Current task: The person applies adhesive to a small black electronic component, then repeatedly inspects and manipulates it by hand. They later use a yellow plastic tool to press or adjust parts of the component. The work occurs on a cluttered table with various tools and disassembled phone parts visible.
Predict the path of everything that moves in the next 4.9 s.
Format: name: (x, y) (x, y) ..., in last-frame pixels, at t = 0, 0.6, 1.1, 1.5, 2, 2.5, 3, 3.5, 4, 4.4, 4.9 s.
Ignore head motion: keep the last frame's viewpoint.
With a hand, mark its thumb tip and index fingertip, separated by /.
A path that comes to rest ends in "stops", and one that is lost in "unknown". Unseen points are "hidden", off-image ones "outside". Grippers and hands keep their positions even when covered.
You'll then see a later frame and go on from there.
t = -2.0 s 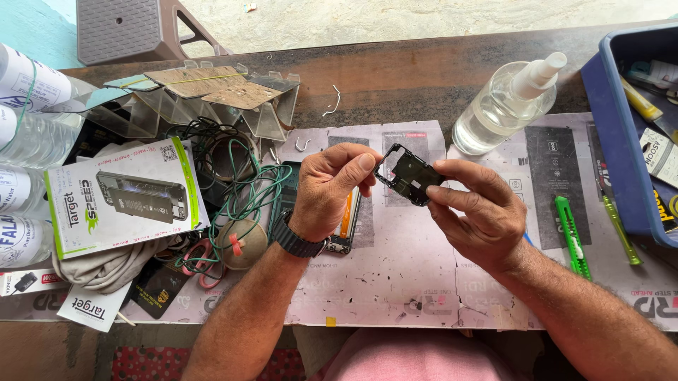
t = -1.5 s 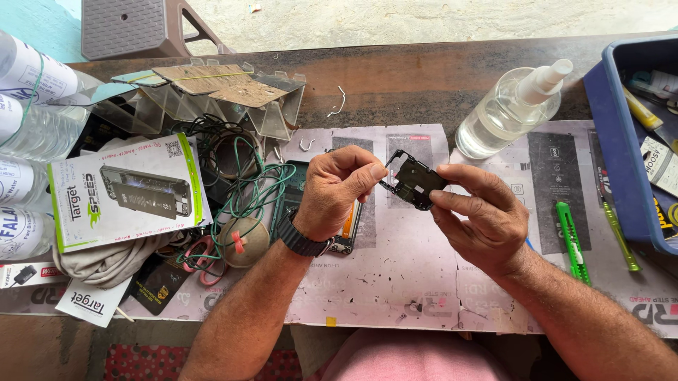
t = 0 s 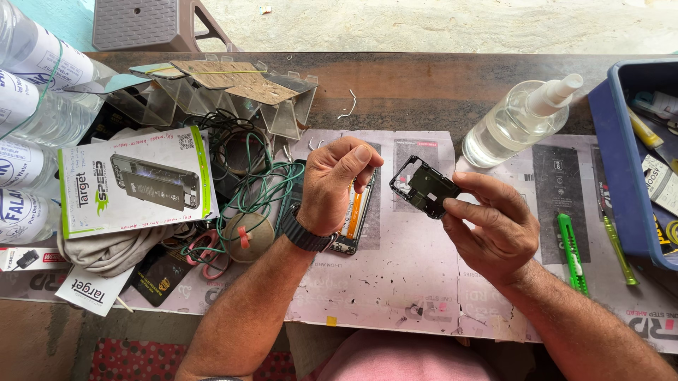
left hand: (361, 151)/(377, 166) (369, 157)/(383, 160) (379, 165)/(390, 174) (379, 164)/(388, 172) (382, 166)/(389, 174) (391, 176)/(393, 183) stops
right hand: (440, 209)/(446, 201) (440, 209)/(448, 200) (453, 187)/(446, 179) (451, 186)/(444, 179) (450, 186)/(443, 179) (449, 189)/(443, 180) stops

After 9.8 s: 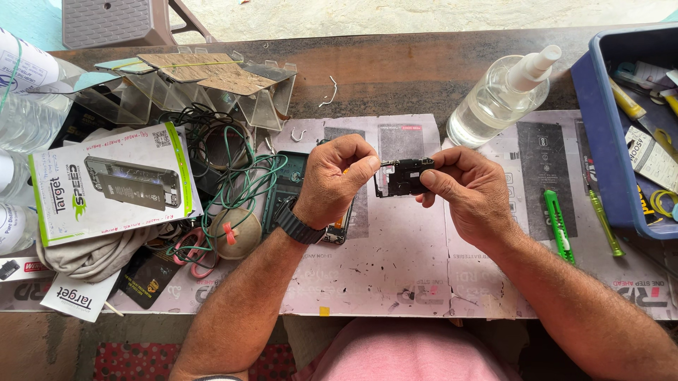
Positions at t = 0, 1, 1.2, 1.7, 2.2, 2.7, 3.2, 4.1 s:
black phone motherboard cover: (405, 178) (404, 179) (403, 179) (410, 156) (415, 175) (413, 176) (413, 173) (415, 179)
left hand: (375, 162)/(372, 171) (377, 164)/(373, 172) (378, 165)/(372, 172) (383, 161)/(377, 133) (420, 220)/(394, 135) (415, 220)/(394, 138) (413, 218)/(401, 140) (411, 222)/(407, 146)
right hand: (429, 177)/(427, 167) (427, 179)/(426, 170) (427, 180)/(426, 170) (429, 178)/(434, 165) (417, 199)/(424, 193) (418, 204)/(420, 200) (415, 192)/(433, 175) (428, 185)/(444, 163)

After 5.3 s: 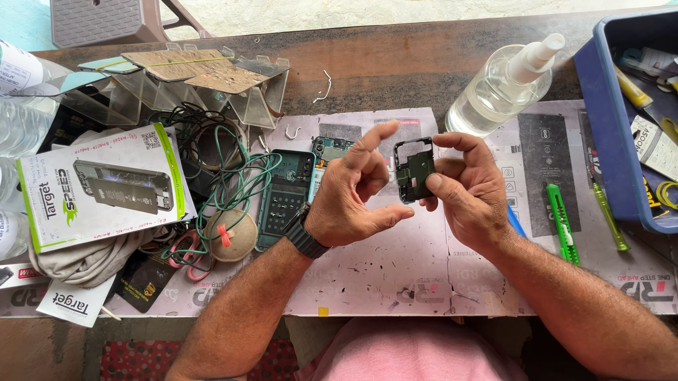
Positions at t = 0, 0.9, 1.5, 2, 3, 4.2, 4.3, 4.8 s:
black phone motherboard cover: (414, 170) (414, 171) (410, 173) (409, 172) (412, 171) (374, 226) (361, 249) (346, 283)
left hand: (407, 212)/(392, 123) (378, 157)/(377, 138) (373, 154)/(376, 130) (359, 145)/(370, 133) (361, 146)/(364, 132) (367, 308)/(314, 249) (378, 329)/(322, 248) (367, 348)/(308, 247)
right hand: (435, 179)/(439, 140) (432, 181)/(441, 145) (429, 182)/(433, 144) (429, 182)/(433, 146) (432, 178)/(433, 142) (392, 226)/(383, 213) (382, 259)/(370, 236) (366, 280)/(357, 249)

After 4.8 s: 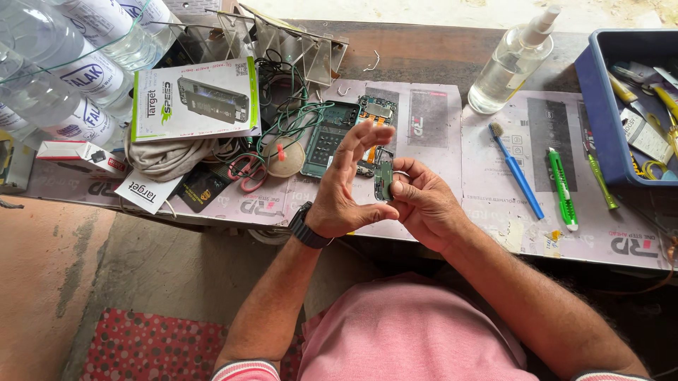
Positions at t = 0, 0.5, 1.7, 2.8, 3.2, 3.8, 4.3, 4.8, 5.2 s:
black phone motherboard cover: (383, 176) (381, 178) (395, 179) (390, 179) (408, 193) (418, 197) stops
left hand: (397, 219)/(365, 121) (396, 222)/(366, 128) (376, 186)/(371, 152) (401, 186)/(373, 144) (383, 182)/(385, 155) (393, 189)/(398, 176) stops
right hand: (398, 184)/(391, 166) (396, 185)/(389, 168) (407, 197)/(402, 190) (400, 199)/(394, 198) (429, 203)/(421, 191) (439, 203)/(428, 199) (437, 205)/(426, 202) stops

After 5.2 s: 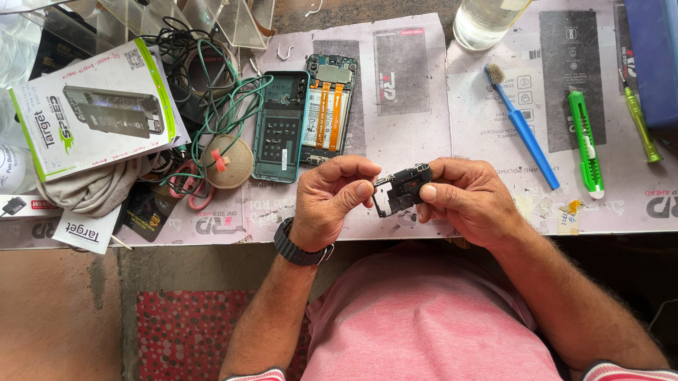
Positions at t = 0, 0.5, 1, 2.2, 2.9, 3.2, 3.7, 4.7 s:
black phone motherboard cover: (402, 189) (401, 187) (432, 174) (434, 147) (426, 140) (423, 135) (420, 128) (415, 122)
left hand: (365, 189)/(371, 167) (360, 183)/(372, 159) (412, 214)/(460, 125) (418, 184)/(440, 87) (409, 177)/(427, 90) (405, 174)/(419, 88) (402, 166)/(418, 87) (404, 153)/(413, 89)
right hand: (430, 190)/(416, 184) (430, 187)/(417, 182) (454, 160)/(450, 157) (453, 141)/(447, 139) (451, 144)/(437, 129) (453, 140)/(442, 127) (497, 110)/(488, 114) outside

